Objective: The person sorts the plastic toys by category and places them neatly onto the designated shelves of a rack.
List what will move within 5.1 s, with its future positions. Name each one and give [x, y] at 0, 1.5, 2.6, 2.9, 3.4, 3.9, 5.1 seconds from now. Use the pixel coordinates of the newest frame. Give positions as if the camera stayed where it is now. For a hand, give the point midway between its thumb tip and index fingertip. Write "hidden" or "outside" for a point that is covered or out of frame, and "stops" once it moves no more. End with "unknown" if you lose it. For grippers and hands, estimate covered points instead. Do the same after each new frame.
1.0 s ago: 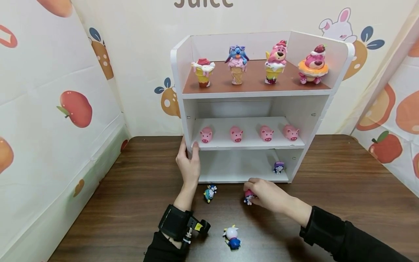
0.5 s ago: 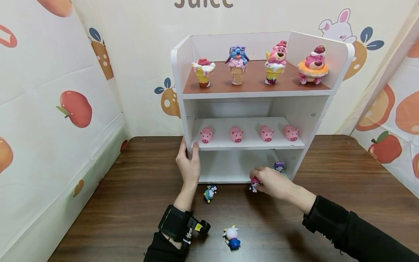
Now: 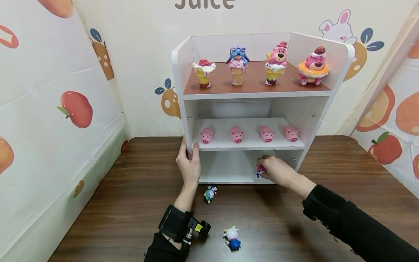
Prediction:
white and blue sheep figurine: [232, 238] [232, 238] [232, 238] [232, 238] [230, 239] [230, 244] [249, 217]
right hand: [261, 174] [259, 169] [242, 217] [235, 229] [226, 242] [229, 249] [250, 218]

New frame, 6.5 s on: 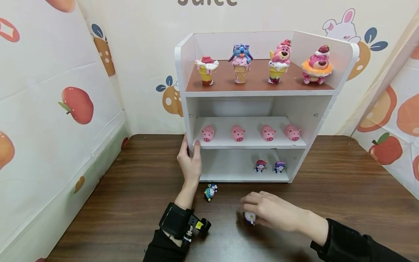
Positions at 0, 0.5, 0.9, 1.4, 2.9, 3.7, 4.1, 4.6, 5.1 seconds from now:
white and blue sheep figurine: [250, 217] [251, 218] [250, 217] [248, 211] [239, 168] stops
right hand: [248, 219] [250, 219] [250, 220] [247, 213] [237, 168] [235, 167] [237, 163] [249, 169] [281, 146]

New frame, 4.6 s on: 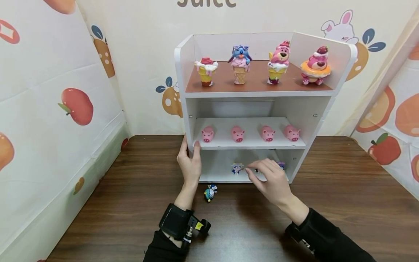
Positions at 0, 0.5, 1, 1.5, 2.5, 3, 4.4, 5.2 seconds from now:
left hand: [192, 136] [192, 137] [192, 137] [192, 136] [188, 131] [205, 140] [211, 194] [210, 193]
right hand: [248, 169] [281, 147] [318, 128] [318, 127] [309, 132] stops

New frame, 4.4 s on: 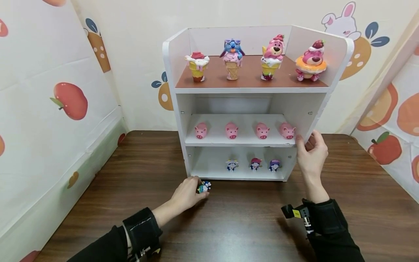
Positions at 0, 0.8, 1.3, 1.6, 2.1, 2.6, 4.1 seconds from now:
small teal and black figurine: [204, 187] [205, 188] [205, 191] [207, 190] [207, 187] [207, 172] [208, 164]
left hand: [204, 191] [204, 190] [202, 192] [203, 191] [207, 186] [206, 173] [207, 164]

